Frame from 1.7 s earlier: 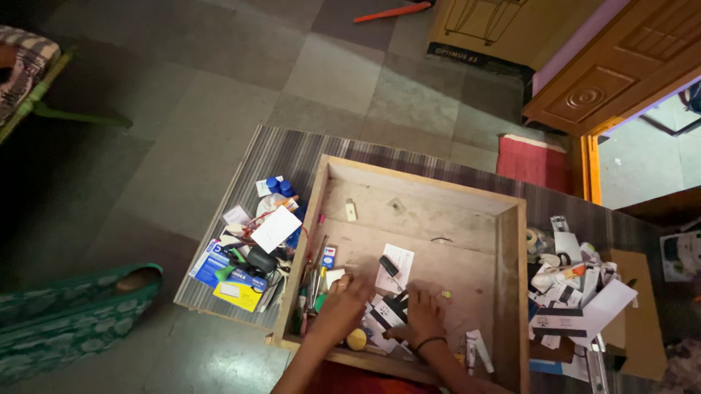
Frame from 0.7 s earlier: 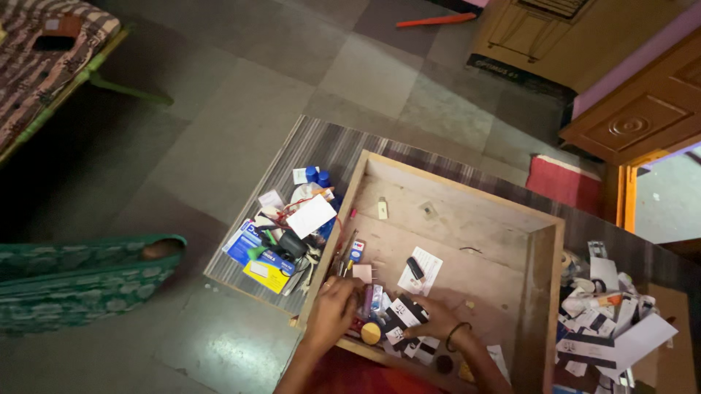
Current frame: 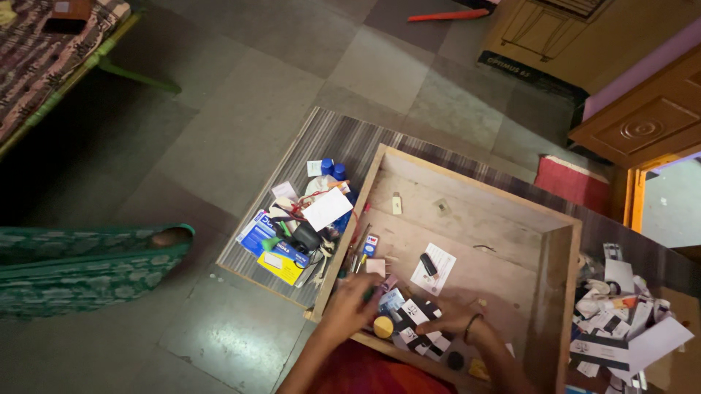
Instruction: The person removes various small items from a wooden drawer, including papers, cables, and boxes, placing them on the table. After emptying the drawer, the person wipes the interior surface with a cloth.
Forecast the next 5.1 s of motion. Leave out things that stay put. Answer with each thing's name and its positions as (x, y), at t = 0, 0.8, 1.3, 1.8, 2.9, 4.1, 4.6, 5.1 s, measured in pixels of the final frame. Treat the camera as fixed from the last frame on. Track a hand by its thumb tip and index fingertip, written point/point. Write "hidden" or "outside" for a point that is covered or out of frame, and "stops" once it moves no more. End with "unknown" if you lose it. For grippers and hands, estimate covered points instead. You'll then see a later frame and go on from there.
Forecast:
bunch of black and white cards: (416, 321) (414, 310) (605, 301) (632, 312) (647, 320) stops
small jar with yellow lid: (383, 326) (383, 326) (383, 326) (383, 326) (383, 326) (393, 330) (394, 332) (402, 333)
light blue sachet: (392, 300) (392, 300) (392, 300) (392, 300) (392, 300) (392, 300) (392, 300) (422, 322)
pair of white tubes: (513, 362) (513, 362) (513, 362) (513, 362) (494, 362) (456, 357) (459, 358) (462, 349)
left hand: (376, 302)/(379, 278) (378, 335)/(396, 290) (371, 332)/(388, 294) (391, 339)/(408, 288) (385, 339)/(406, 303) (393, 342)/(407, 307) (396, 342)/(409, 307) (401, 343)/(420, 306)
right hand: (418, 333)/(412, 303) (414, 333)/(410, 301) (571, 309)/(583, 313) (603, 334)/(642, 311) (481, 365)/(497, 357) (443, 367)/(446, 363) (450, 370)/(451, 363) (457, 363)/(451, 352)

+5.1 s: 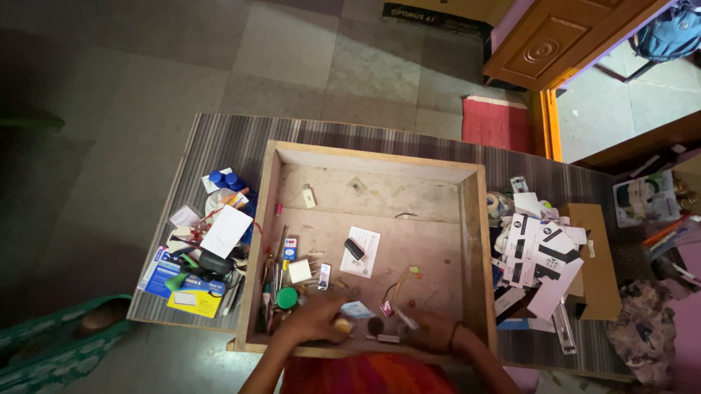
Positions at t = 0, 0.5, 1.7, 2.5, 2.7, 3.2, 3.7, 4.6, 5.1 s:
white paper slip: (360, 252) (360, 252) (360, 252) (360, 252) (360, 252) (360, 252) (341, 266) (331, 288) (340, 291)
small black oblong device: (354, 248) (354, 248) (354, 248) (354, 248) (354, 248) (354, 248) (343, 255) (321, 270) hidden
small jar with yellow lid: (343, 326) (372, 214) (444, 211) (475, 227) (483, 231) (504, 241) stops
light blue sachet: (356, 311) (373, 203) (463, 196) (492, 211) (496, 211) (507, 211) stops
pair of white tubes: (405, 320) (401, 226) (436, 228) hidden hidden hidden hidden hidden hidden
red tube: hidden (359, 241) (433, 223) (503, 249) (523, 257) stops
left hand: (345, 335)/(357, 292) (380, 214)/(375, 197) (389, 195)/(395, 192) (374, 220)/(375, 191) (369, 204)/(376, 190) (354, 197)/(361, 186) (330, 239)/(331, 230) (305, 264)/(307, 255) (306, 274)/(308, 256)
right hand: (408, 332)/(403, 322) (396, 218)/(393, 212) (439, 196)/(430, 204) (483, 222)/(503, 198) (473, 202)/(477, 189) (404, 218)/(404, 216) (347, 272)/(354, 232) (337, 271)/(335, 256) (342, 274)/(330, 257)

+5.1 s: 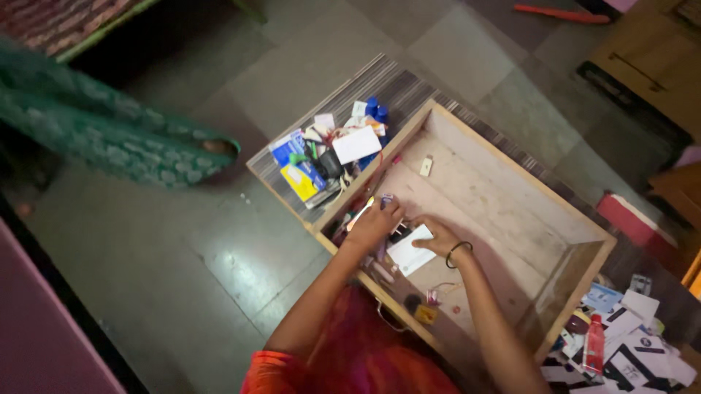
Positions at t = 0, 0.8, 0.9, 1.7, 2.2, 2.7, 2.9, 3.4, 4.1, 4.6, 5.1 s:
white paper slip: (412, 251) (415, 251) (416, 251) (420, 266) (420, 265) (420, 264) (426, 271) (469, 290) (582, 366) outside outside
jar with green lid: hidden hidden hidden hidden (397, 241) (417, 238) (434, 237) (507, 256) (686, 366) outside (664, 377)
small blue and white box: (387, 202) (391, 216) (393, 213) (405, 206) stops
left hand: (389, 222)/(401, 209) (392, 254)/(403, 233) (390, 242)/(396, 223) (380, 231)/(372, 214) (386, 243)/(379, 219) (400, 237)/(392, 227) (405, 242)/(402, 236) (456, 253)/(456, 248) (620, 342)/(631, 337) (635, 376)/(667, 371) (655, 384)/(684, 359)
right hand: (413, 245)/(411, 226) (407, 248)/(396, 221) (401, 250)/(397, 216) (401, 271)/(385, 220) (399, 257)/(397, 227) (410, 257)/(410, 225) (425, 256)/(424, 223) (486, 276)/(489, 240) (639, 366)/(676, 342) outside/(683, 381) (649, 390)/(684, 367)

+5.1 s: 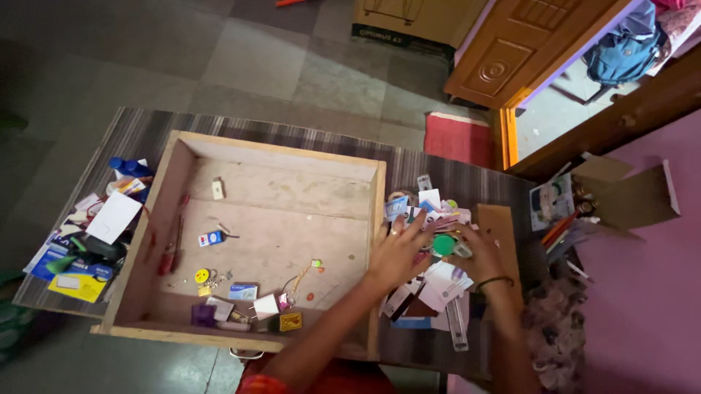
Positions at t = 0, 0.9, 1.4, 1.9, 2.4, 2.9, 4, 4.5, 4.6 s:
jar with green lid: (444, 245) (447, 245) (439, 237) (436, 235) stops
red-handled screwdriver: (168, 259) (168, 259) (168, 259) (168, 259) (168, 259) (174, 243) (134, 277) hidden hidden
yellow smiley keychain: (203, 276) (203, 276) (203, 276) (203, 276) (203, 276) (203, 276) (203, 276) (225, 280) (222, 282)
left hand: (429, 258)/(434, 226) (439, 237)/(440, 212) (436, 237)/(432, 214) (412, 227)/(408, 200) (200, 266)/(177, 240) (186, 267)/(178, 250) (111, 284)/(112, 268) (186, 290)/(184, 282) (198, 300)/(192, 288)
right hand: (445, 260)/(452, 229) (442, 242)/(441, 224) (447, 231)/(442, 215) (415, 216)/(415, 202) (221, 240)/(211, 233) (201, 224)/(195, 219) (189, 262)/(167, 265) (232, 287)/(219, 271) (228, 299)/(216, 272)

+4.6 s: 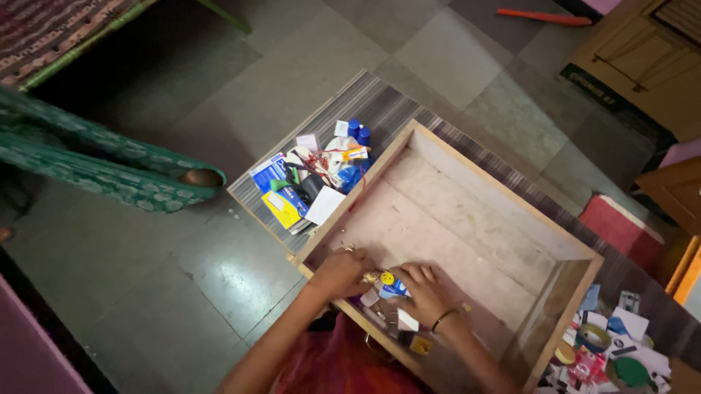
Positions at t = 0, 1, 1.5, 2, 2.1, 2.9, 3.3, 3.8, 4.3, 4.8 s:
small purple box: (357, 294) (367, 293) (383, 254) (444, 277) (460, 281) (611, 351) hidden hidden hidden hidden
light blue matchbox-sized pack: (394, 289) (389, 304) (435, 284) (461, 295) (472, 302) (609, 374) (592, 379) hidden hidden hidden
yellow smiley keychain: (387, 278) (382, 296) hidden hidden hidden hidden hidden hidden hidden hidden
left hand: (367, 285)/(364, 270) (366, 291)/(364, 288) (384, 261)/(382, 260) (452, 283)/(448, 288) (457, 282)/(460, 288) (609, 341)/(610, 353) (601, 334)/(611, 337) (599, 333)/(603, 332) (454, 271)/(468, 269) (423, 306)/(421, 288)
right hand: (391, 301)/(391, 269) (390, 309)/(389, 293) (425, 291)/(421, 284) (454, 300)/(450, 287) (464, 302)/(461, 291) (606, 380)/(628, 380) (590, 382)/(625, 367) (580, 375)/(606, 358) (583, 370)/(600, 358) (579, 377)/(586, 364)

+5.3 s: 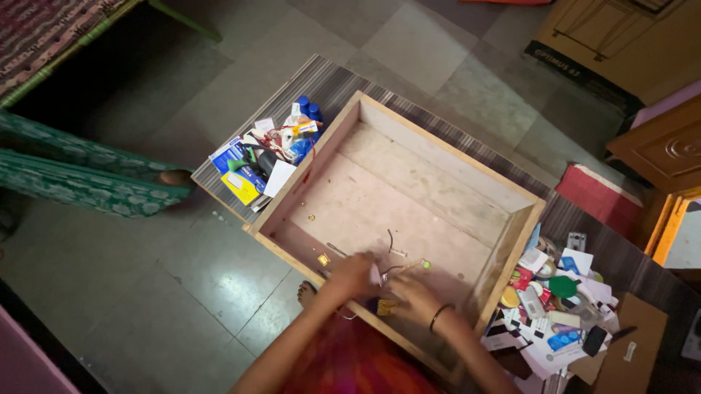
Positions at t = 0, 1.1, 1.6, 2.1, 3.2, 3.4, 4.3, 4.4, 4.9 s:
white plug charger: (375, 275) hidden (341, 235) (353, 238) (543, 248) (540, 252) (521, 276) stops
small yellow case: (387, 306) hidden hidden hidden hidden hidden (544, 286) stops
left hand: (380, 290)/(374, 265) (340, 278)/(340, 263) (344, 222)/(352, 214) (344, 217)/(358, 218) (520, 266)/(533, 250) (535, 271)/(550, 256) (355, 197)/(358, 177) (340, 204)/(344, 183) (324, 224)/(327, 195)
right hand: (393, 307)/(387, 288) (424, 252)/(418, 246) (409, 253)/(405, 249) (398, 239)/(395, 234) (526, 277)/(549, 263) (527, 279)/(556, 261) (428, 225)/(450, 211) (418, 216)/(448, 201) (435, 213)/(465, 205)

